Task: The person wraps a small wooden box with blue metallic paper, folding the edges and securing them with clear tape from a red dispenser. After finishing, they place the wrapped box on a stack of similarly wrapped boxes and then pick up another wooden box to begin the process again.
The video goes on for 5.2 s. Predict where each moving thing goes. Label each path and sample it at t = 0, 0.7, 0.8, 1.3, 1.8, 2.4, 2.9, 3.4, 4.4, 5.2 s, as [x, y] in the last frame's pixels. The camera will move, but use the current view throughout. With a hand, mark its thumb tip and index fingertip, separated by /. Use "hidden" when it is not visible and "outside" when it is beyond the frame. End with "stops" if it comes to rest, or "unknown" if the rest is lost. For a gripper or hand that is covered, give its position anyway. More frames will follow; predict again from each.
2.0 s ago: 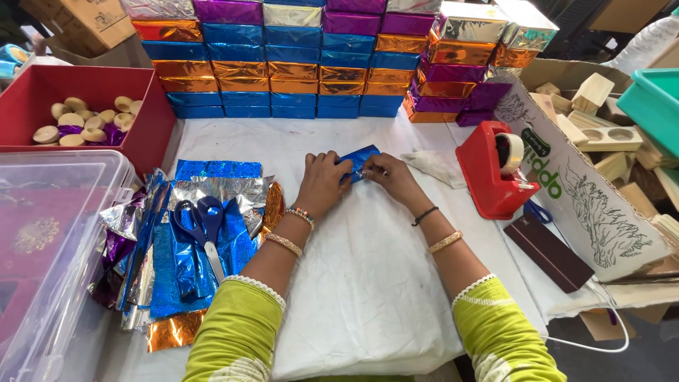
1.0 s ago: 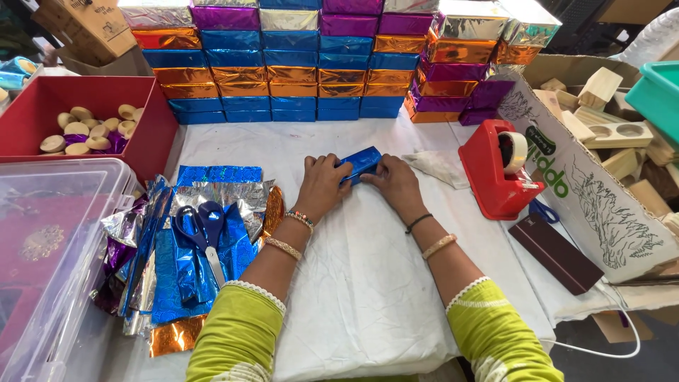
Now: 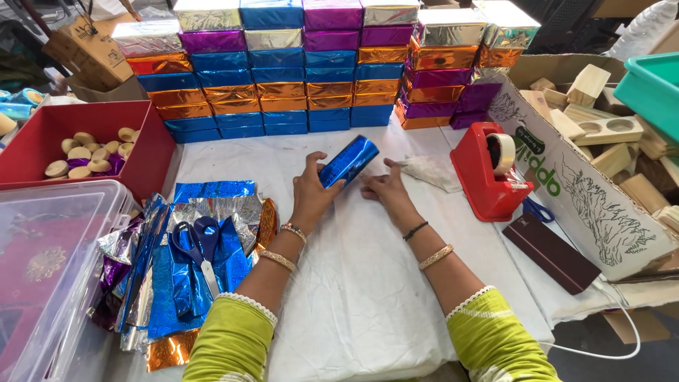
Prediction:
small box wrapped in blue metallic paper: [348, 162] [358, 189] [358, 189] [349, 181] [351, 181] [352, 181] [351, 182] [353, 181] [354, 181] [360, 177]
left hand: [344, 185]/[326, 156] [358, 194]/[346, 161] [360, 194]/[350, 158] [361, 186]/[338, 146] [351, 173]/[342, 161] [345, 170]/[338, 157] [345, 169]/[339, 159] [348, 173]/[342, 160] [349, 170]/[342, 170] [358, 185]/[358, 164]
right hand: [365, 177]/[383, 162] [364, 181]/[360, 161] [364, 179]/[361, 164] [363, 178]/[366, 167] [362, 173]/[365, 166] [360, 168]/[366, 165] [356, 171]/[358, 163] [363, 170]/[372, 158] [366, 175]/[362, 161] [374, 170]/[375, 155]

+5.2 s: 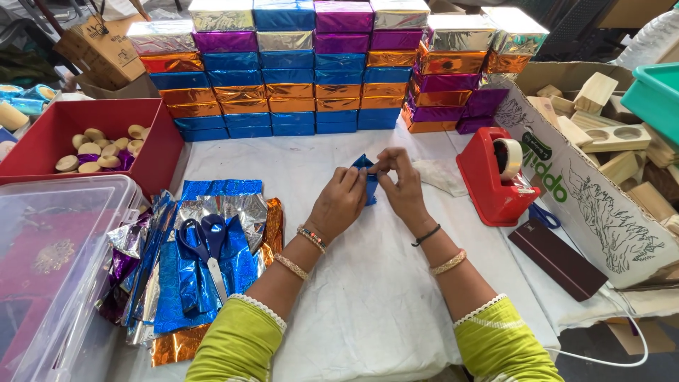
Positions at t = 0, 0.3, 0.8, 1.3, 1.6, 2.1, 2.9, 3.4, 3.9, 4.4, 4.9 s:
left hand: [364, 188]/[364, 167] [364, 191]/[365, 168] [366, 190]/[368, 178] [365, 193]/[367, 183] [366, 194]/[368, 186] [367, 196]/[369, 188] [365, 186]/[366, 179] [363, 181]/[359, 161] [363, 180]/[354, 167] [360, 175]/[356, 171] [360, 176]/[358, 172]
right hand: [380, 174]/[381, 159] [374, 167]/[373, 147] [373, 166]/[372, 149] [372, 166]/[367, 149] [371, 161]/[364, 154] [376, 155]/[372, 143] [372, 172]/[370, 151] [367, 184]/[363, 158] [376, 165]/[376, 146] [368, 174]/[374, 163] [369, 167]/[376, 163]

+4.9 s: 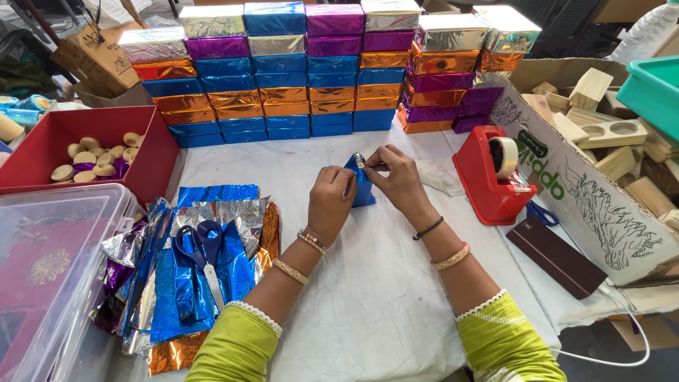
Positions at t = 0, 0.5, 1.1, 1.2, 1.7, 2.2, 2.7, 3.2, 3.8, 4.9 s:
left hand: [355, 179]/[353, 175] [356, 180]/[352, 177] [351, 177]/[350, 169] [349, 176]/[346, 167] [351, 180]/[347, 169] [353, 189]/[360, 173] [352, 189]/[362, 174] [354, 192]/[363, 175] [342, 175]/[344, 159] [360, 154]/[350, 156]
right hand: [364, 170]/[370, 165] [363, 170]/[370, 161] [366, 167]/[370, 160] [368, 170]/[363, 169] [366, 173]/[358, 169] [370, 167]/[370, 153] [369, 167]/[379, 152] [365, 169]/[374, 157] [360, 179]/[361, 162] [360, 182]/[364, 162]

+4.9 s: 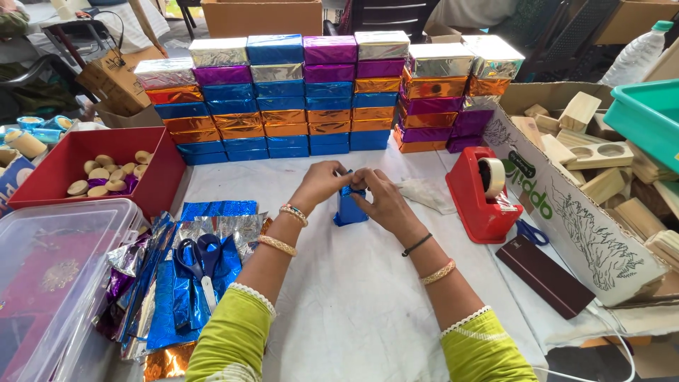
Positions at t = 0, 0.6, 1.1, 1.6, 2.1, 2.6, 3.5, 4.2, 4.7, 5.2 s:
left hand: [354, 171]/[345, 173] [352, 178]/[351, 176] [350, 185]/[353, 181] [350, 183]/[352, 179] [349, 195]/[353, 189] [345, 195]/[352, 179] [342, 197]/[344, 184] stops
right hand: [352, 197]/[355, 178] [352, 197]/[358, 180] [354, 194]/[361, 175] [353, 195]/[359, 176] [355, 193]/[360, 174] [353, 193]/[356, 175] [466, 180]/[471, 174] [509, 197]/[518, 202] [514, 196]/[518, 200] [526, 193]/[529, 195]

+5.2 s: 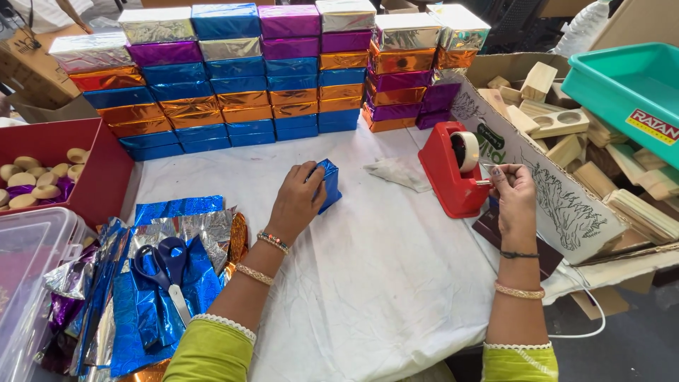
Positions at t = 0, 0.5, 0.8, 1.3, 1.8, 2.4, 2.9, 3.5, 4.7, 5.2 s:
strip of clear tape: [486, 172] [482, 180] [480, 182] [477, 184] [479, 182] [484, 186] [356, 147] [326, 160] [327, 166] [328, 169]
right hand: [497, 167]/[499, 169] [485, 189]/[491, 188] [481, 189]/[485, 191] [476, 193]/[486, 194] [480, 190]/[494, 190] [470, 196]/[479, 195] [353, 161]/[355, 152] [327, 161]/[329, 155] [330, 167]/[332, 166] [331, 173]/[334, 168]

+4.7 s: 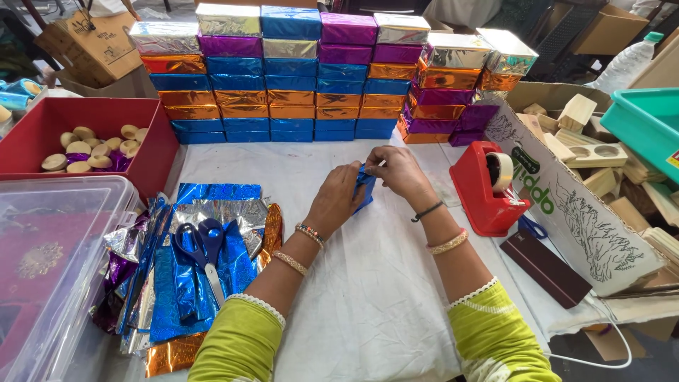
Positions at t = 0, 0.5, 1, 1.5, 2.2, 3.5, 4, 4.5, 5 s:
left hand: [364, 187]/[361, 167] [365, 187]/[363, 172] [364, 188]/[364, 173] [365, 188]/[363, 163] [359, 182]/[354, 168] [352, 179]/[349, 167] [352, 182]/[350, 171] [352, 178]/[353, 173] [366, 200]/[360, 166]
right hand: [368, 170]/[370, 168] [369, 175]/[372, 170] [367, 161]/[369, 163] [365, 172]/[373, 154] [372, 165]/[368, 158] [361, 181]/[358, 160] [365, 179]/[363, 159] [359, 195]/[358, 170] [352, 182]/[361, 163]

